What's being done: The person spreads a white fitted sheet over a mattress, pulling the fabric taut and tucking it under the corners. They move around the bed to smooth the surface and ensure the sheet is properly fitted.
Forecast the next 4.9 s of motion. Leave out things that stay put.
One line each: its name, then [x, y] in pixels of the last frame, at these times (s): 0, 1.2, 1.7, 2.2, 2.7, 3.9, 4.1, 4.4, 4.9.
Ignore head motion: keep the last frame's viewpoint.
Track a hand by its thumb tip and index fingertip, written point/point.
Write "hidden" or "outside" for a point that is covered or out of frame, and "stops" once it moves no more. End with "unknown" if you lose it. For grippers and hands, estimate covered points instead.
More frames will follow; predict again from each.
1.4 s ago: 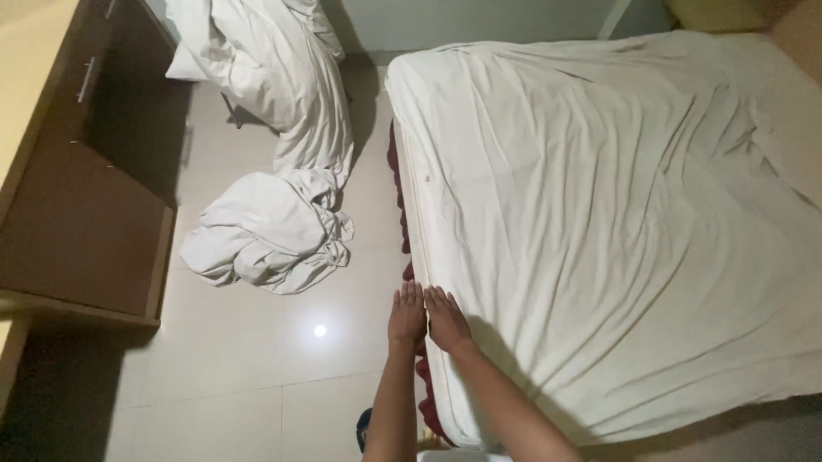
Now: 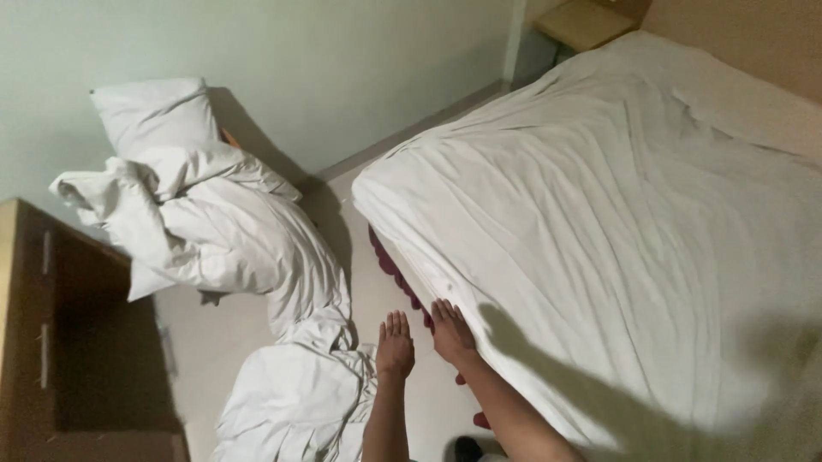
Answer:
white fitted sheet: [610, 250] [610, 250] [610, 250] [610, 250] [610, 250] [589, 240] [589, 249] [584, 251] [576, 252]
left hand: [412, 337]/[401, 311] [479, 354]/[498, 329] [462, 373]/[476, 346] [501, 361]/[513, 343] [508, 349]/[518, 334] [477, 310]/[485, 296] [472, 314]/[479, 302] [461, 321]/[470, 311] [457, 339]/[474, 320]
right hand: [443, 327]/[435, 301] [513, 402]/[541, 387] [484, 400]/[505, 374] [505, 370]/[517, 352] [511, 359]/[522, 345] [485, 314]/[490, 299] [479, 322]/[482, 307] [474, 336]/[477, 321] [476, 331]/[481, 316]

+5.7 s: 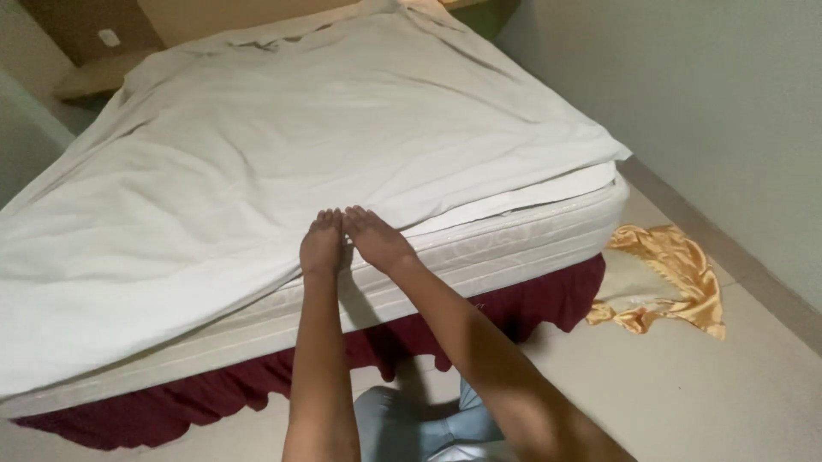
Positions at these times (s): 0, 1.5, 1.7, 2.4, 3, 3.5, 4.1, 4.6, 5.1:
white fitted sheet: [289, 135] [305, 133] [306, 134] [316, 142] [306, 140] [303, 173] [292, 169] [306, 148] [290, 153]
left hand: [341, 236]/[337, 211] [399, 229]/[392, 185] [385, 223]/[388, 192] [394, 240]/[400, 206] [403, 242]/[398, 198] [409, 235]/[404, 198] [427, 228]/[411, 190] [445, 228]/[431, 187] [427, 220]/[431, 198]
right hand: [361, 231]/[348, 213] [417, 195]/[406, 175] [414, 209]/[401, 188] [416, 223]/[405, 208] [410, 236]/[397, 201] [416, 226]/[401, 202] [432, 225]/[412, 197] [444, 216]/[429, 193] [449, 224]/[436, 206]

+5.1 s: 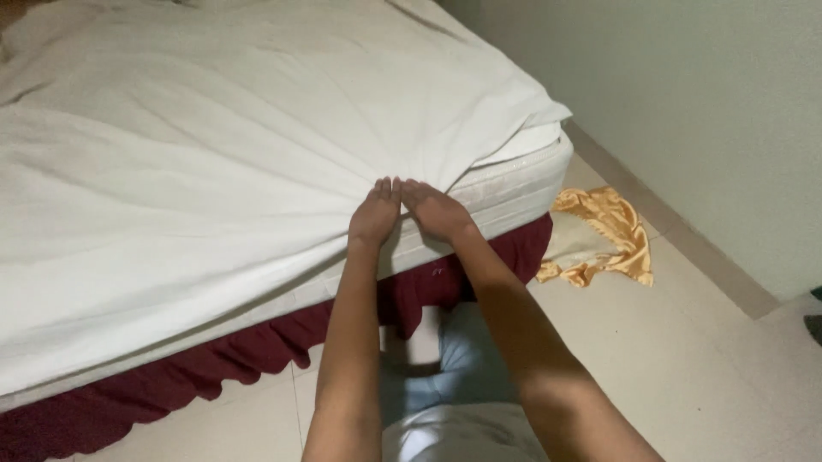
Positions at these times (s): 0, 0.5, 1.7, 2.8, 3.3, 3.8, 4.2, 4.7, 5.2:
white fitted sheet: [225, 128] [226, 111] [263, 60] [273, 65] [273, 65] [303, 53] [312, 61] [318, 65] [325, 74]
left hand: [391, 202]/[394, 177] [408, 210]/[395, 168] [395, 108]/[380, 85] [419, 136]/[404, 120] [458, 137]/[444, 118] [472, 110]/[466, 89] [472, 119]/[467, 98] [520, 141]/[513, 129] [538, 164]/[530, 146]
right hand: [416, 205]/[401, 186] [420, 199]/[401, 170] [403, 97]/[393, 80] [448, 127]/[440, 104] [467, 134]/[460, 107] [476, 96]/[471, 82] [478, 95]/[473, 82] [530, 127]/[519, 110] [547, 150]/[536, 131]

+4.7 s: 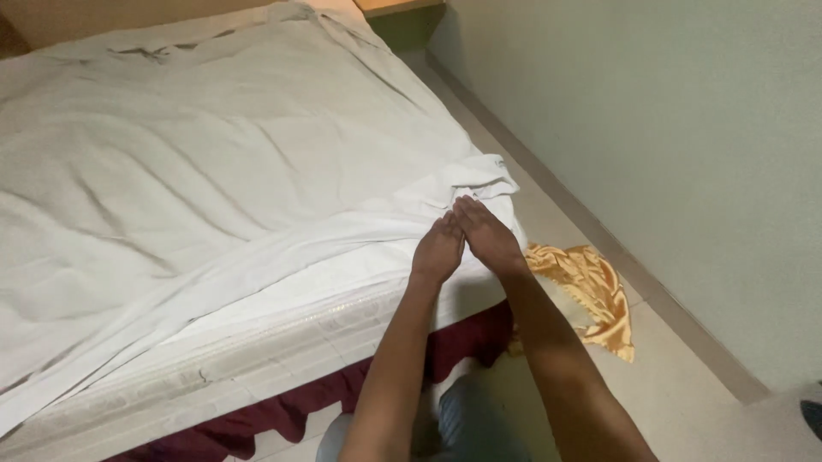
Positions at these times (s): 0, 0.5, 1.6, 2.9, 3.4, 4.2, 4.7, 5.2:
white fitted sheet: [212, 167] [212, 184] [235, 150] [256, 149] [268, 160] [307, 165] [296, 176] [297, 180]
left hand: [462, 235]/[456, 218] [479, 265]/[472, 242] [452, 198]/[437, 176] [481, 203]/[466, 185] [500, 233]/[490, 207] [516, 260]/[509, 217] [511, 259]/[518, 231] [533, 277]/[528, 239]
right hand: [467, 225]/[456, 204] [485, 254]/[473, 232] [458, 195]/[456, 177] [485, 213]/[482, 189] [506, 229]/[502, 208] [515, 224]/[508, 202] [524, 240]/[520, 225] [535, 249]/[527, 226]

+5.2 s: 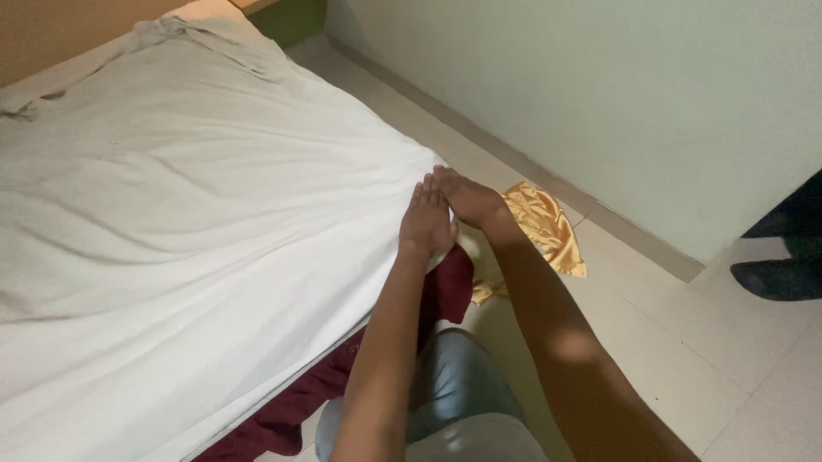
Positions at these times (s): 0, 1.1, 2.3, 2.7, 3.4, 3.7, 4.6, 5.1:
white fitted sheet: [173, 193] [137, 262] [154, 262] [157, 241] [161, 230] [162, 230] [155, 250] [134, 274]
left hand: [453, 221]/[439, 186] [367, 251]/[333, 216] [290, 331]/[241, 305] [275, 329]/[244, 308] [183, 398]/[126, 383] [176, 405]/[130, 390] outside/[41, 452] [164, 433]/[95, 401]
right hand: [450, 194]/[437, 174] [352, 247]/[329, 216] [274, 333]/[247, 304] [274, 329]/[248, 307] [170, 414]/[130, 379] [160, 424]/[121, 397] outside/[31, 456] [153, 437]/[109, 398]

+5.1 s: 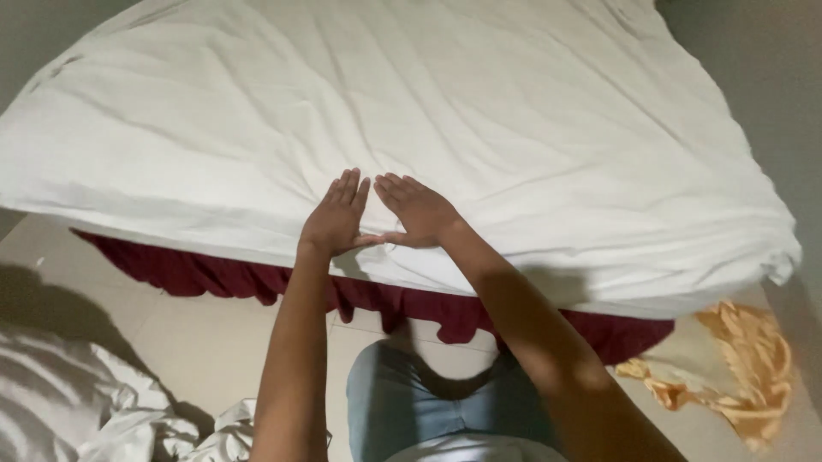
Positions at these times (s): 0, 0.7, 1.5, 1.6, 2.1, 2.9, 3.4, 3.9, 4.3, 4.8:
white fitted sheet: [392, 103] [440, 86] [479, 82] [477, 79] [472, 85] [400, 81] stops
left hand: [383, 240]/[364, 176] [623, 287]/[629, 218] [733, 309]/[741, 249] [729, 296]/[741, 252] [739, 317]/[759, 273] [583, 215]/[577, 180] [550, 195]/[537, 165] [652, 68]/[627, 29] outside outside
right hand: [383, 237]/[379, 183] [622, 266]/[657, 218] [738, 276]/[747, 238] [743, 283]/[747, 239] [772, 314]/[767, 266] [591, 216]/[587, 181] [568, 200]/[557, 173] [713, 65]/[699, 19] outside outside

